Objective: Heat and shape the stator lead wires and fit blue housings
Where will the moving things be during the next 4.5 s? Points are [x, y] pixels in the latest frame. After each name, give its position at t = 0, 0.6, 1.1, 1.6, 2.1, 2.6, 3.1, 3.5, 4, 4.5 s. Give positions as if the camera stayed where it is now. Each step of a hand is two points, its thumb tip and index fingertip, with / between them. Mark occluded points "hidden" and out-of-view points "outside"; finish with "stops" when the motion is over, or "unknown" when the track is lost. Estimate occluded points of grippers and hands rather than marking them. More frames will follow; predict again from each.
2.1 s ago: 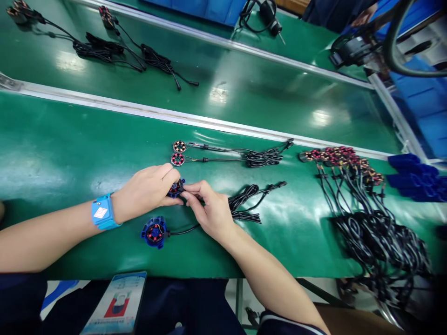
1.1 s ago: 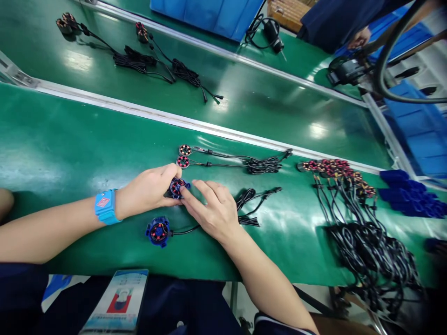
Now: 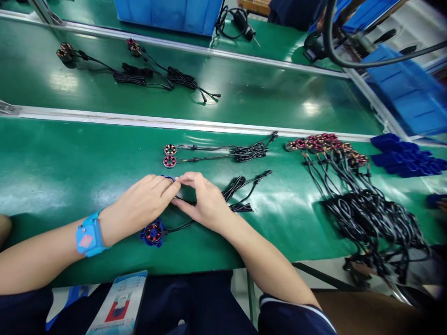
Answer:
stator in blue housing with black cable: [170, 184] [170, 218] stops
pair of bare stators with coiled black cables: [174, 74] [174, 74] [174, 74] [204, 65] [247, 43] [300, 99] [314, 124] [316, 128] [312, 127] [238, 128]
left hand: [168, 196]/[177, 187] [167, 209]/[170, 171] [169, 175]/[171, 173] [174, 179]/[176, 175] [170, 179]/[172, 175] [196, 127]/[190, 120] [239, 104]/[239, 97] [242, 108]/[240, 102] [224, 111]/[220, 108] [178, 140]/[170, 142]
right hand: [175, 199]/[179, 178] [234, 198]/[234, 194] [224, 113]/[220, 98] [213, 87]/[215, 81] [246, 83]/[256, 68] [283, 125]/[299, 117] [313, 137]/[323, 137] [322, 138]/[332, 139] [318, 147]/[329, 141] [255, 134]/[253, 127]

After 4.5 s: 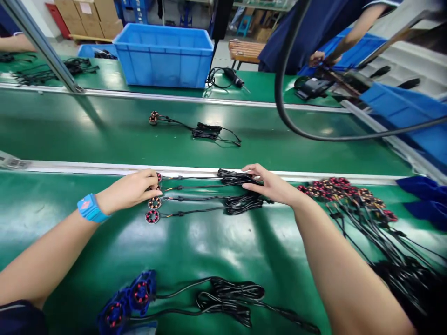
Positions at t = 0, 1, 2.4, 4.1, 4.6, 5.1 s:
pair of bare stators with coiled black cables: [225, 177] [224, 196] stops
pair of bare stators with coiled black cables: [200, 131] [215, 132] [215, 186] [208, 187] [221, 195] [230, 188]
left hand: [161, 192]/[155, 192] [171, 127]/[170, 121] [158, 188]/[159, 189] [136, 231]/[150, 222] [155, 193]/[155, 188] [155, 192]/[156, 187]
right hand: [243, 184]/[242, 173] [224, 146]/[225, 125] [245, 192]/[239, 186] [244, 311]/[229, 253] [231, 198]/[227, 183] [234, 190]/[237, 187]

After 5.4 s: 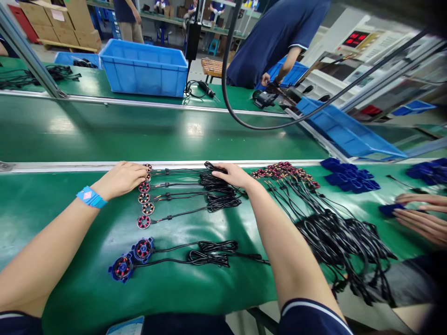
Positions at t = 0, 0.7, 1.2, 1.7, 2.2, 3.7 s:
stator in blue housing with black cable: [142, 250] [142, 250] [142, 250] [177, 240] [176, 232] [176, 235]
stator in blue housing with black cable: [122, 268] [122, 268] [122, 268] [166, 256] stops
left hand: [146, 178]/[147, 179] [144, 178]/[147, 178] [125, 293]/[146, 249] [178, 287]/[184, 224] [151, 239]/[148, 215] [165, 238]/[173, 232]
right hand: [213, 173]/[211, 170] [230, 178]/[217, 170] [209, 277]/[210, 262] [244, 271]/[251, 255] [162, 276]/[174, 229] [163, 275]/[173, 228]

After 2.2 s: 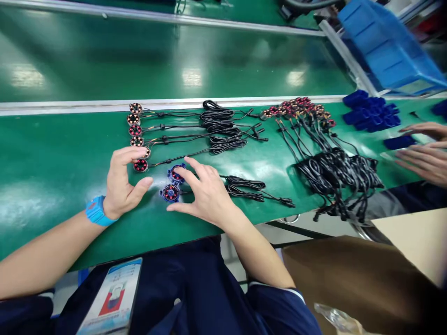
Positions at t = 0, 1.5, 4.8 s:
left hand: [151, 177]/[144, 153] [167, 179]/[175, 173] [169, 183]/[178, 176]

